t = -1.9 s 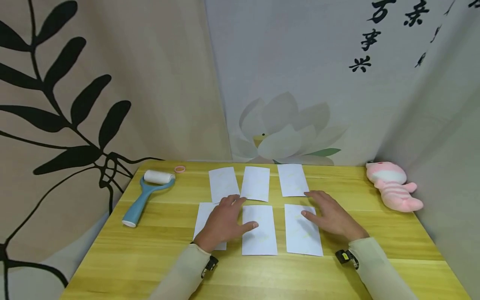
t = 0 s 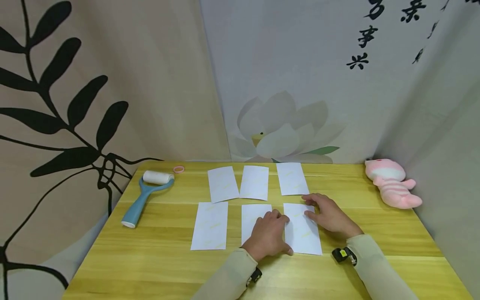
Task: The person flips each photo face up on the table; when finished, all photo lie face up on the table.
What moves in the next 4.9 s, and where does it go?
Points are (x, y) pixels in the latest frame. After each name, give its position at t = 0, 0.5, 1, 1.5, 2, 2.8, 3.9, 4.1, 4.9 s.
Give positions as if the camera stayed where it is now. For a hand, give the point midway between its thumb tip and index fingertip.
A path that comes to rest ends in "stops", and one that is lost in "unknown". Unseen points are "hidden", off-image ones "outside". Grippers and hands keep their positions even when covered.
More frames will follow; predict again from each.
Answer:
family group photo: (302, 228) (303, 229) (307, 230) (302, 226) (297, 219) (302, 217) (302, 225) stops
left hand: (286, 237) (284, 231) (292, 227) (302, 217) (287, 208) (282, 206) (283, 214) (283, 214) (278, 189)
right hand: (299, 205) (302, 200) (301, 197) (297, 191) (301, 191) (310, 201) (308, 214) (309, 214) (302, 188)

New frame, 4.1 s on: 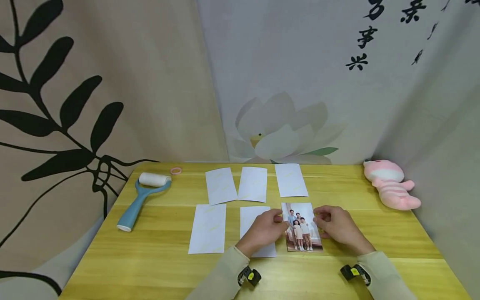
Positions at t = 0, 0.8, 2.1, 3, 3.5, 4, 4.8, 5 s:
close-up portrait photo of a man: (291, 180) (291, 180) (289, 175) (284, 171) (288, 176) (292, 179) (292, 183) (292, 183)
left hand: (282, 216) (277, 191) (281, 187) (279, 178) (275, 181) (275, 182) (276, 186) (277, 187)
right hand: (308, 216) (301, 189) (295, 178) (281, 184) (298, 174) (300, 178) (300, 181) (300, 182)

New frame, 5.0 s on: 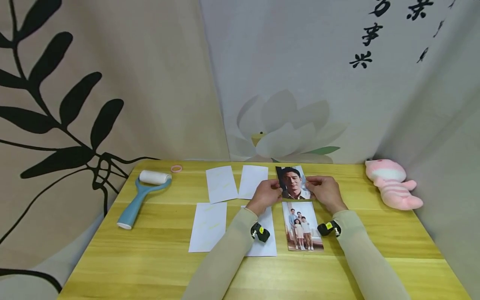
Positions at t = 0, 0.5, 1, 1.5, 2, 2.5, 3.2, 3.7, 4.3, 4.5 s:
autumn dog photo: (261, 231) (261, 231) (261, 231) (261, 231) (261, 231) (261, 231) (261, 231) (258, 227) (260, 221) (260, 216)
left hand: (278, 185) (276, 182) (275, 181) (259, 177) (250, 179) (246, 194) (242, 210) (246, 213) (250, 210) (252, 206)
right hand: (301, 181) (302, 181) (301, 180) (285, 178) (269, 181) (262, 193) (262, 210) (258, 210) (260, 201) (256, 202)

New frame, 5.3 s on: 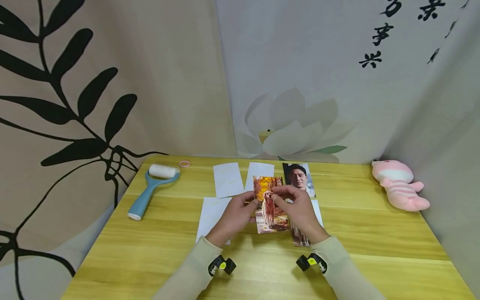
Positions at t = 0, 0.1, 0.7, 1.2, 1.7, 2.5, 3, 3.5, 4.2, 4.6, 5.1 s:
autumn dog photo: (271, 204) (269, 204) (265, 208) (266, 214) (263, 218) stops
left hand: (256, 195) (254, 195) (248, 199) (247, 203) (245, 206) (246, 209) (246, 194) (248, 178) (254, 176) stops
right hand: (267, 193) (273, 191) (274, 198) (275, 203) (272, 206) (273, 210) (271, 198) (265, 181) (263, 175) (263, 176) (267, 173)

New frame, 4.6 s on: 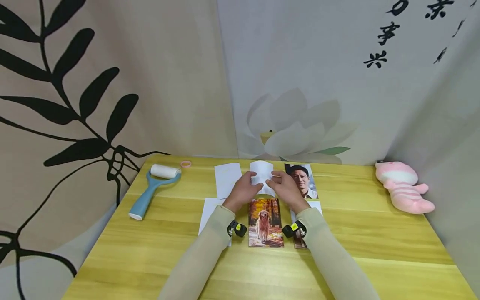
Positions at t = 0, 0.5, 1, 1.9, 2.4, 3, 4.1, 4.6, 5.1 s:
photo of a man in a dark sweater: (262, 178) (265, 176) (266, 172) (261, 166) (265, 168) (265, 171) (264, 178) stops
left hand: (255, 178) (258, 177) (259, 173) (252, 168) (250, 169) (249, 171) (247, 175) (237, 173) (224, 173)
right hand: (264, 176) (269, 173) (264, 171) (261, 170) (274, 165) (273, 171) (270, 178) (261, 174) (242, 173)

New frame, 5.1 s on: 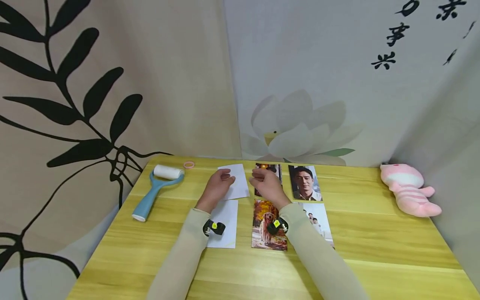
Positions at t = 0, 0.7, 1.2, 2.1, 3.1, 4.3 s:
autumn dog photo: (234, 181) (232, 181) (232, 176) (243, 167) (249, 168) (233, 175)
left hand: (228, 174) (217, 176) (220, 174) (236, 171) (233, 168) (216, 175)
right hand: (246, 174) (238, 173) (238, 172) (245, 167) (257, 167) (241, 177)

